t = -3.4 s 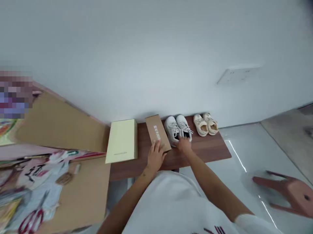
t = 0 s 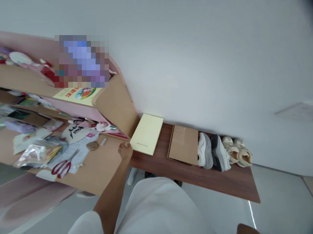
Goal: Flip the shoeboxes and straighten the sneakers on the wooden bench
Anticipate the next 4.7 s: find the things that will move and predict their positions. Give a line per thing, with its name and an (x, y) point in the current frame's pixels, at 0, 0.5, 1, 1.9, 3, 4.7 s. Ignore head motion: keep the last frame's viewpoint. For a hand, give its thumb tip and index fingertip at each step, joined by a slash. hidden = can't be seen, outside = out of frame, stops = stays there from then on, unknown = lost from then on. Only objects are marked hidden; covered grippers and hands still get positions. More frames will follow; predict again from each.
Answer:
pale yellow shoebox: (147, 134) (147, 134) (147, 134) (150, 139) (153, 135) (168, 133)
small cream sneaker: (243, 153) (243, 153) (243, 153) (243, 153) (243, 153) (254, 156)
left hand: (127, 144)/(124, 143) (129, 138)/(132, 143) (134, 137)/(137, 141) (139, 150)/(140, 145) (158, 161)/(155, 151) unknown

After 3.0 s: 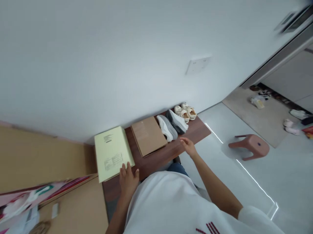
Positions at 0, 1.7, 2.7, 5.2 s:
pale yellow shoebox: (113, 153) (125, 140) (114, 152) (111, 160)
small cream sneaker: (181, 114) hidden (187, 118) (187, 118)
right hand: (179, 140)/(177, 140) (197, 114)/(196, 118) (162, 147)/(158, 147) (127, 160)/(127, 163)

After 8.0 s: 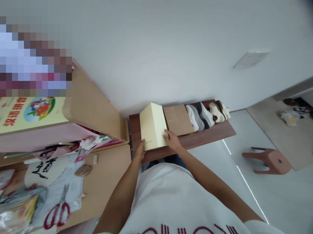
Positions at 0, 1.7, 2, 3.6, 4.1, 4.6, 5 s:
pale yellow shoebox: (154, 126) (144, 128) stops
brown cardboard shoebox: (178, 120) (178, 120) (176, 120) (171, 118) (171, 120) (175, 120) (176, 119)
left hand: (144, 140)/(146, 140) (139, 135)/(130, 131) (164, 127)/(158, 123) (172, 125)/(167, 123) (174, 127)/(166, 123) unknown
right hand: (163, 134)/(164, 130) (166, 132)/(168, 124) (186, 124)/(188, 115) unknown

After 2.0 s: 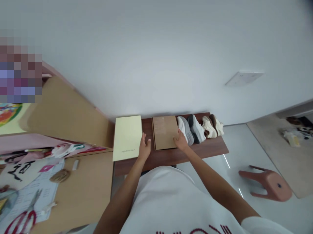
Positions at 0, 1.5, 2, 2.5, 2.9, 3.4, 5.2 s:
brown cardboard shoebox: (165, 132) (159, 130) (159, 132) (163, 132) (166, 130) (161, 132) (158, 131)
left hand: (149, 139)/(144, 133) (156, 138)/(153, 134) (158, 141)/(152, 135) unknown

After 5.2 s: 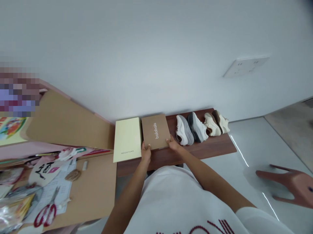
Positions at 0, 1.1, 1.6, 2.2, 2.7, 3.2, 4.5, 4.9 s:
white sneaker with gray sole: (184, 130) (184, 129) (182, 128) (180, 127) (177, 125) stops
white sneaker with gray sole: (198, 127) (198, 126) (196, 126) (194, 125) (192, 123) (189, 124) stops
left hand: (149, 144)/(145, 140) (184, 145)/(178, 137) unknown
right hand: (165, 139)/(166, 133) (204, 134)/(205, 128) (204, 140)/(203, 136) (201, 137)/(199, 134) (196, 137)/(196, 135) (193, 137)/(192, 136) (227, 133)/(227, 128) (225, 131)/(222, 127)

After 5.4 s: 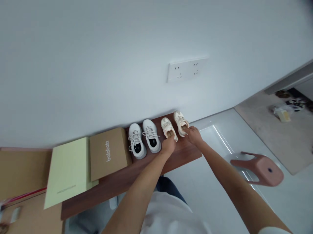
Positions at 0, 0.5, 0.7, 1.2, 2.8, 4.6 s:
pale yellow shoebox: (70, 171) (70, 171) (70, 171) (70, 171) (70, 171) (76, 167)
left hand: (175, 142)/(174, 138) (172, 140)/(172, 138) (172, 140)/(171, 139) (171, 140)/(170, 139) (116, 210)/(119, 213) unknown
right hand: (186, 136)/(184, 132) (183, 136)/(181, 133) (182, 136)/(181, 133) (182, 136)/(180, 133) (160, 179)/(156, 176) (83, 188)/(84, 191)

